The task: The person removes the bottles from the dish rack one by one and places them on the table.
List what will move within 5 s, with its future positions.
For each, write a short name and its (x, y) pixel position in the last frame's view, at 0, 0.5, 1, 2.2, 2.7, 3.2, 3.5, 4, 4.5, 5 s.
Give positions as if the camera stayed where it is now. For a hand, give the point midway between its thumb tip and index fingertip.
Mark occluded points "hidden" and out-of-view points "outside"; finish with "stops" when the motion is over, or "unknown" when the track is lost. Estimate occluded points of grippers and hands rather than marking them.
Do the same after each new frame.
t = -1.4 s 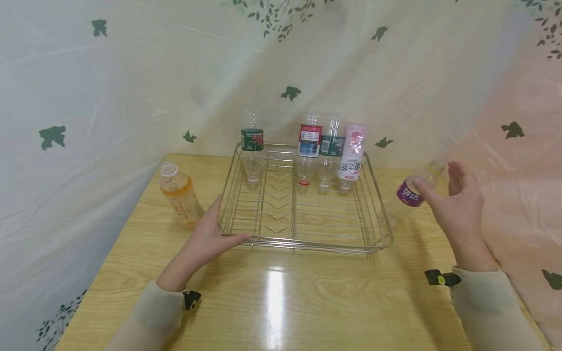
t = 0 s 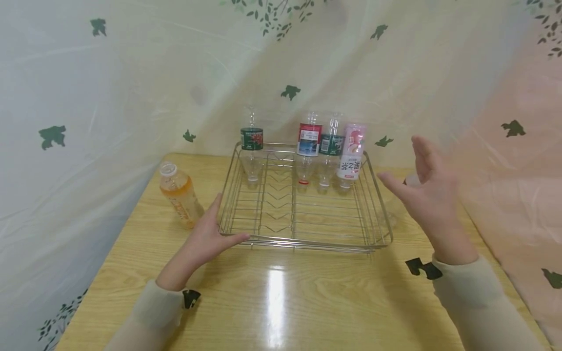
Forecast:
right hand: (399, 155) (367, 155) (342, 148) (303, 149) (291, 150) (279, 152) (274, 153) (264, 152) (262, 152) (256, 155)

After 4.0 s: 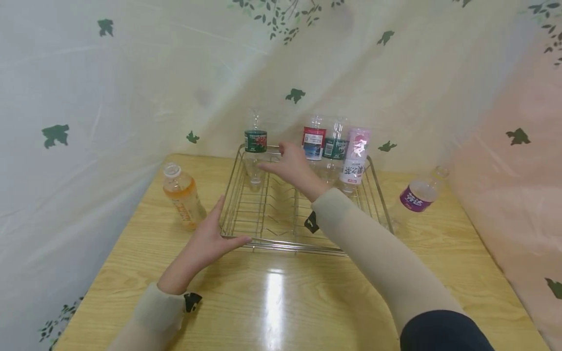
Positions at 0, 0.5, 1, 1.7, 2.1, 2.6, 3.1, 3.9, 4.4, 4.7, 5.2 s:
clear plastic bottle with green label: (256, 146) (256, 146) (256, 146) (256, 146) (254, 146) (251, 146) (253, 143) (257, 138) (263, 137) (264, 139) (276, 145)
right hand: (268, 155) (265, 155) (260, 158) (258, 159) (254, 158) (252, 156) (252, 154) (254, 149) (259, 151) (261, 153) (274, 159)

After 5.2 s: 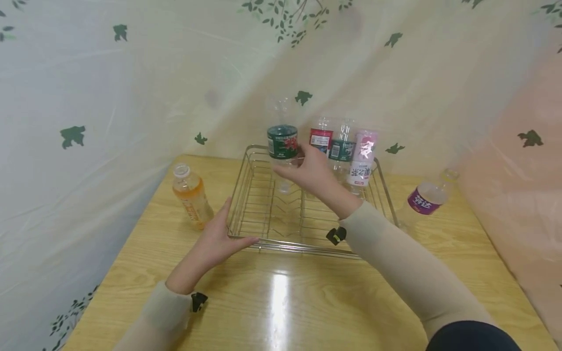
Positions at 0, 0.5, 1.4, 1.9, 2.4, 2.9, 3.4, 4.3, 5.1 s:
clear plastic bottle with green label: (283, 145) (289, 153) (302, 172) (308, 183) (311, 193) (312, 206) (314, 218) (306, 243) (301, 247)
right hand: (281, 160) (290, 169) (307, 186) (313, 192) (320, 204) (323, 217) (328, 225) (323, 246) (319, 250)

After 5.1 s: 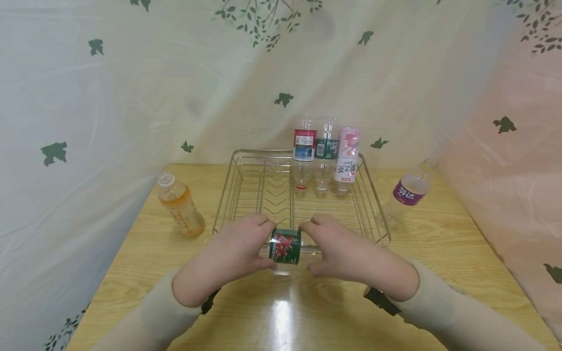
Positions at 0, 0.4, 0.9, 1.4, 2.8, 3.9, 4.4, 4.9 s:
clear plastic bottle with green label: (286, 246) (284, 246) (279, 244) (269, 240) (205, 229) (188, 232) (181, 235) (181, 233)
left hand: (275, 252) (274, 249) (265, 246) (257, 244) (205, 237) (194, 243) (188, 241) (187, 240)
right hand: (305, 248) (305, 241) (315, 227) (334, 218) (372, 223) (374, 222) unknown

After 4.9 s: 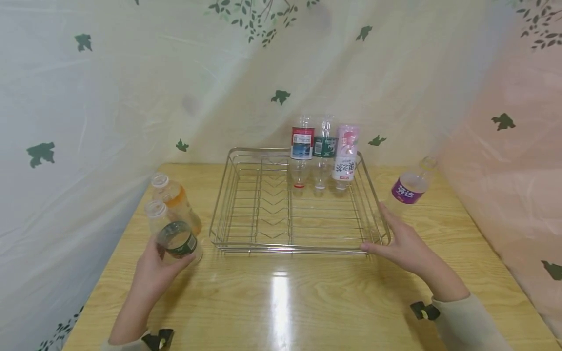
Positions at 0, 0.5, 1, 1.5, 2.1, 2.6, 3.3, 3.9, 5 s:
left hand: (182, 242) (165, 233) (156, 223) (157, 212) (159, 199) (171, 192) (213, 194) (250, 185) (281, 164)

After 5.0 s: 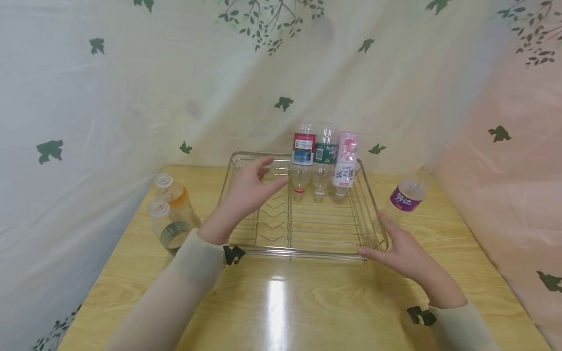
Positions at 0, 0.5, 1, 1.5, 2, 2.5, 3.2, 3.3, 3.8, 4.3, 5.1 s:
clear plastic bottle with red and blue label: (303, 157) (303, 157) (303, 157) (303, 157) (303, 157) (303, 156) (305, 155) (305, 156) (305, 155) (305, 152) (305, 146)
left hand: (283, 167) (293, 158) (299, 154) (299, 156) (296, 159) (299, 161) (307, 164) (307, 164) (308, 162) (307, 160) (307, 154)

